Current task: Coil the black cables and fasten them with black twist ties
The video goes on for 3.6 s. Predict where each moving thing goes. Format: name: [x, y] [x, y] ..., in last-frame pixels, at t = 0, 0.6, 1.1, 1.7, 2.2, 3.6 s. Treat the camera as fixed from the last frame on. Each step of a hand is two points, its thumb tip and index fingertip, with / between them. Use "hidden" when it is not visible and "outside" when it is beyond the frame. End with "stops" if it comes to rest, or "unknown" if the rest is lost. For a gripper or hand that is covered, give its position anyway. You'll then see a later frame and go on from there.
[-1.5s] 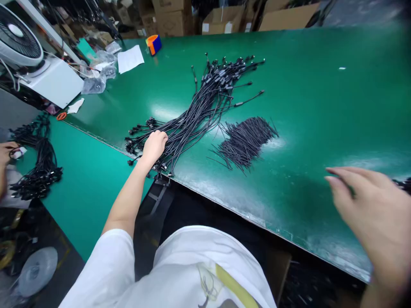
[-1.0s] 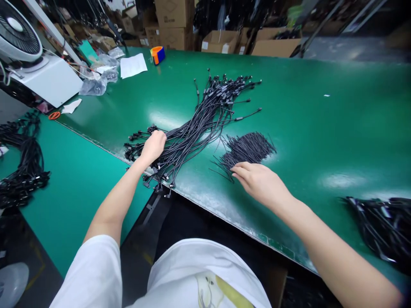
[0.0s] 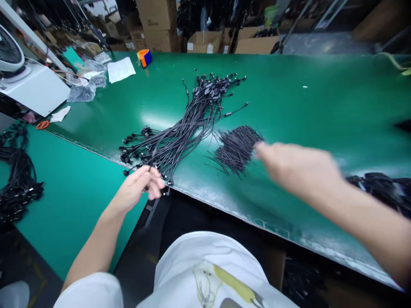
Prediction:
black cable: [202, 154] [231, 190] [214, 184] [233, 192] [233, 211] [221, 184]
left hand: [156, 171]/[161, 177] [213, 195]/[212, 209] [216, 184]/[217, 182] [228, 197]/[224, 205] [236, 237]/[231, 225] [230, 189]/[223, 198]
right hand: [258, 152]/[260, 155] [281, 185]/[276, 181] [251, 233]/[246, 236] [248, 182]/[244, 195] [231, 196]/[233, 194] [244, 170]/[245, 174]

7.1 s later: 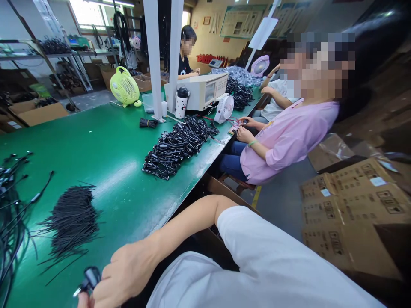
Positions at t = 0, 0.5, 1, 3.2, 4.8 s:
black cable: [90, 281] [93, 278] [99, 284] hidden hidden
right hand: [98, 293]/[107, 299] [93, 277]/[107, 276] [104, 282]/[107, 285] [109, 195]/[109, 194] [109, 256]/[104, 252]

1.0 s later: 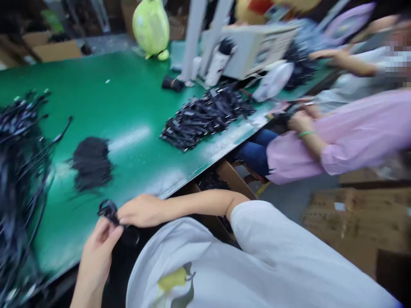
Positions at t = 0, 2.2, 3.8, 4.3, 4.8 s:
black cable: hidden hidden [70, 207] [138, 207] [119, 208]
left hand: [122, 224]/[122, 216] outside unknown
right hand: [121, 221]/[124, 223] [129, 150]/[128, 150] [127, 203]/[122, 198] [138, 186]/[142, 179] [153, 176]/[153, 169]

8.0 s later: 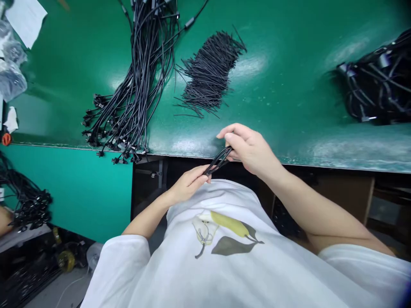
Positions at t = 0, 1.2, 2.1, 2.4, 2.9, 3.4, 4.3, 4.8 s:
black cable: [218, 160] [217, 167] [197, 141] [193, 139] [190, 130] [192, 134] [214, 137] [214, 150]
left hand: [209, 176]/[217, 168] [224, 156]/[229, 172] [203, 137]/[207, 142] [194, 135]/[199, 137] [186, 127]/[194, 131] [191, 129]/[194, 140] [214, 140]/[224, 138] [214, 154]/[220, 150]
right hand: [220, 138]/[219, 139] [233, 104]/[213, 133] [213, 147]/[215, 135] [206, 157]/[202, 151] [200, 149]/[203, 146] [213, 150]/[212, 149] [223, 151]/[224, 153] [214, 163]/[207, 158]

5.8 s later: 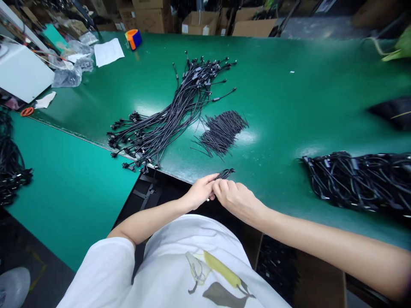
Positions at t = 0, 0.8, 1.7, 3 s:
black cable: [220, 181] [216, 173] [213, 190] [225, 183]
left hand: [220, 183]/[225, 176] [222, 172]/[224, 174] [215, 191]/[217, 203] [224, 189]/[239, 189]
right hand: [224, 187]/[223, 189] [218, 178]/[218, 183] [224, 186]/[224, 195] [226, 190]/[221, 187]

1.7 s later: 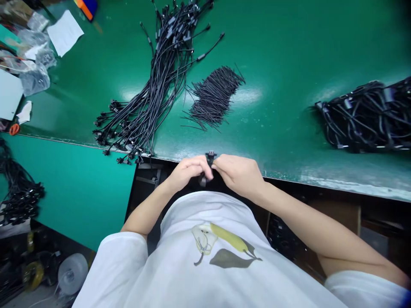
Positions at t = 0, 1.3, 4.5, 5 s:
black cable: [207, 168] [220, 157] hidden hidden
black cable: hidden hidden [193, 87] [209, 151]
left hand: [207, 169]/[212, 180] [221, 163]/[236, 159] unknown
right hand: [219, 161]/[221, 169] [222, 164]/[218, 161] [246, 117]/[249, 113] [248, 128]/[252, 122]

